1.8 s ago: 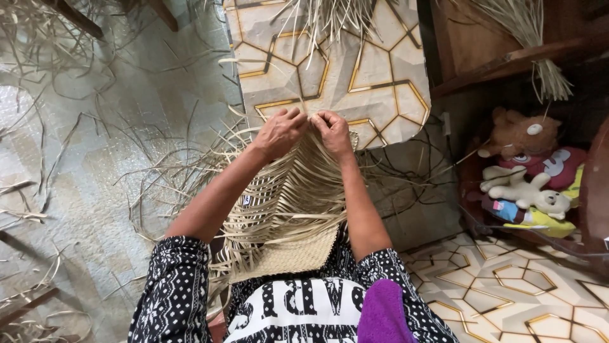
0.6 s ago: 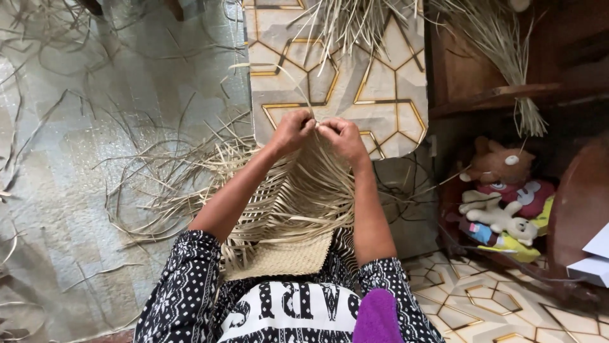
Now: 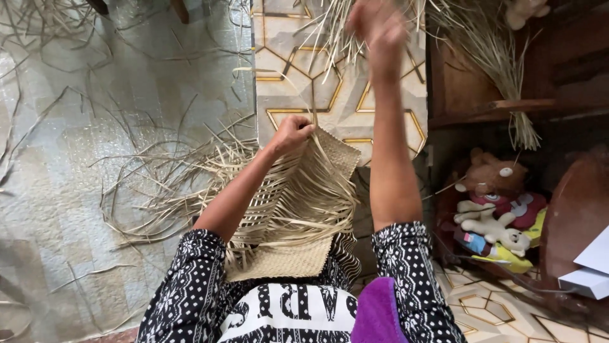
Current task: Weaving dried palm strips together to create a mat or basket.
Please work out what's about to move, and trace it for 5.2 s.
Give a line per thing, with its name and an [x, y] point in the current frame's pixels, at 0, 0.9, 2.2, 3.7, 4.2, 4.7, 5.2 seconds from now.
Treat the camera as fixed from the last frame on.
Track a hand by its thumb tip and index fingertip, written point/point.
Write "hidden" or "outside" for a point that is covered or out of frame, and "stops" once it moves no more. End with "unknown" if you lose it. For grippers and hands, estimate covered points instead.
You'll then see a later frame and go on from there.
left hand: [312, 129]/[312, 137] [301, 122]/[308, 126] [311, 125]/[313, 122] [309, 128]/[313, 116] [293, 266]/[288, 261] [336, 304]/[319, 293] [312, 289]/[299, 285]
right hand: [369, 23]/[370, 19] [320, 121]/[319, 120] [376, 177]/[377, 183] [309, 124]/[313, 115] [315, 119]/[316, 116] [313, 134]/[315, 117] [319, 124]/[317, 113]

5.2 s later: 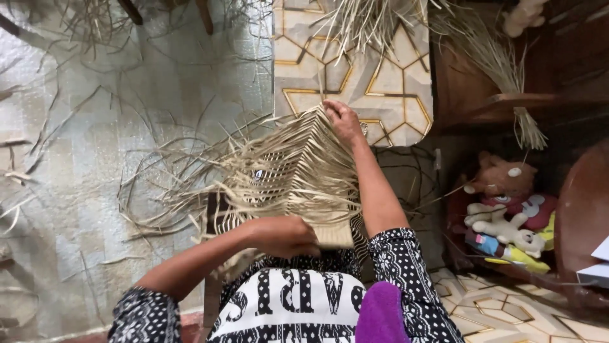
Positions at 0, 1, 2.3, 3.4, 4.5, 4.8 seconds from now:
left hand: [310, 254]/[298, 253] [318, 155]/[314, 125] [318, 155]/[314, 126] [318, 153]/[313, 124] [309, 140]/[311, 129] [310, 139]/[310, 129]
right hand: [325, 113]/[323, 103] [324, 118]/[328, 111] [321, 120]/[326, 111] [316, 124]/[325, 110] stops

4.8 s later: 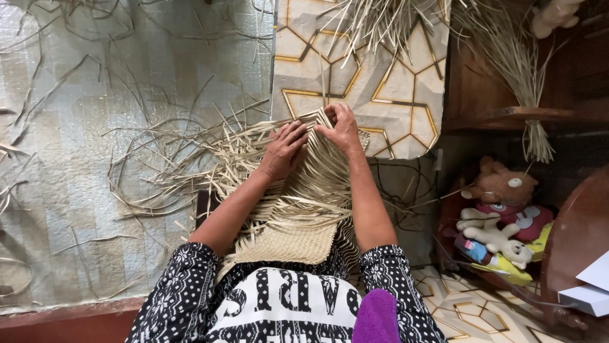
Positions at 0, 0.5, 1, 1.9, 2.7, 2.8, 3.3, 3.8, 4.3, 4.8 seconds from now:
left hand: [307, 145]/[309, 135] [311, 142]/[304, 135] [311, 143]/[311, 121] [309, 116]/[317, 110] outside outside [298, 134]/[296, 130] [312, 130]/[311, 125] [309, 128]/[306, 125] [300, 140]/[297, 131]
right hand: [314, 130]/[326, 112] [313, 130]/[325, 110] [326, 121]/[325, 112] [327, 129]/[323, 117] [330, 130]/[315, 123] [331, 129]/[317, 121] [330, 124]/[328, 111] [320, 126]/[320, 123] [316, 146]/[322, 144] [391, 208]/[412, 203]

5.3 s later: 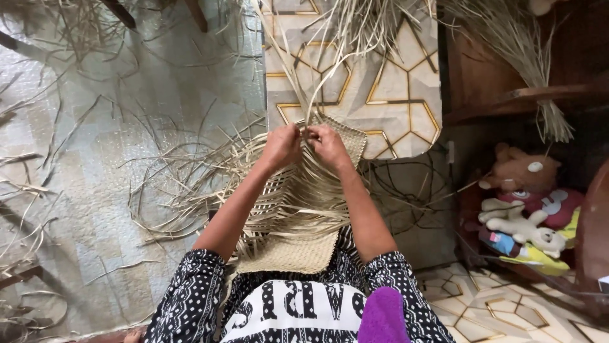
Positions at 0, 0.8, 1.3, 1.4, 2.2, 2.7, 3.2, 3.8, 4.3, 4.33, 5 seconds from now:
left hand: [301, 143]/[297, 138] [305, 135]/[302, 140] [289, 145]/[281, 148] [287, 148]/[276, 155] [289, 135]/[285, 135] [302, 139]/[302, 138] [299, 144]/[300, 141] [305, 138]/[305, 137] [306, 140]/[308, 140] [307, 141]/[309, 141] [307, 138]/[309, 134]
right hand: [309, 143]/[306, 131] [360, 92]/[355, 95] [308, 142]/[303, 135] [305, 140]/[302, 133] [303, 135]/[305, 133] [409, 165]/[411, 163] [305, 134]/[305, 131] [322, 126]/[329, 142] [309, 130]/[308, 131] [307, 129]/[306, 129] [312, 134]/[318, 130]

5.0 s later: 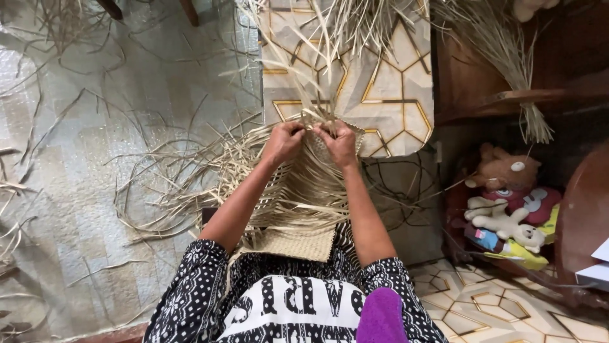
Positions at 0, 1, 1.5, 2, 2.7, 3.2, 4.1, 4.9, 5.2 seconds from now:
right hand: [312, 131]/[317, 127] [303, 142]/[300, 132] [307, 150]/[307, 134] [306, 148]/[307, 139] [309, 143]/[311, 144] [315, 146]/[315, 145] [322, 130]/[319, 124] [311, 128]/[312, 125] [318, 114]/[316, 121]

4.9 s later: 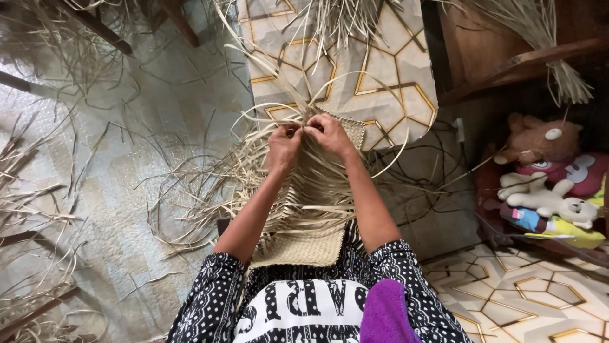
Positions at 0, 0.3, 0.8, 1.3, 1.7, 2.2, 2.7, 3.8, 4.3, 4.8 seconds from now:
left hand: [304, 129]/[302, 127] [306, 127]/[306, 130] [307, 150]/[307, 153] [304, 135]/[302, 140] [304, 139]/[306, 135] [299, 132]/[296, 139] [304, 135]/[303, 137] [303, 133]/[305, 135] [312, 134]/[313, 136] [311, 135]/[314, 132]
right hand: [307, 130]/[307, 127] [300, 120]/[301, 127] [313, 129]/[311, 126] [309, 140]/[315, 147] [307, 125]/[309, 133] [301, 112]/[299, 112] [305, 124]/[302, 120] [305, 137]/[309, 137] [312, 130]/[316, 134] [309, 118]/[309, 114]

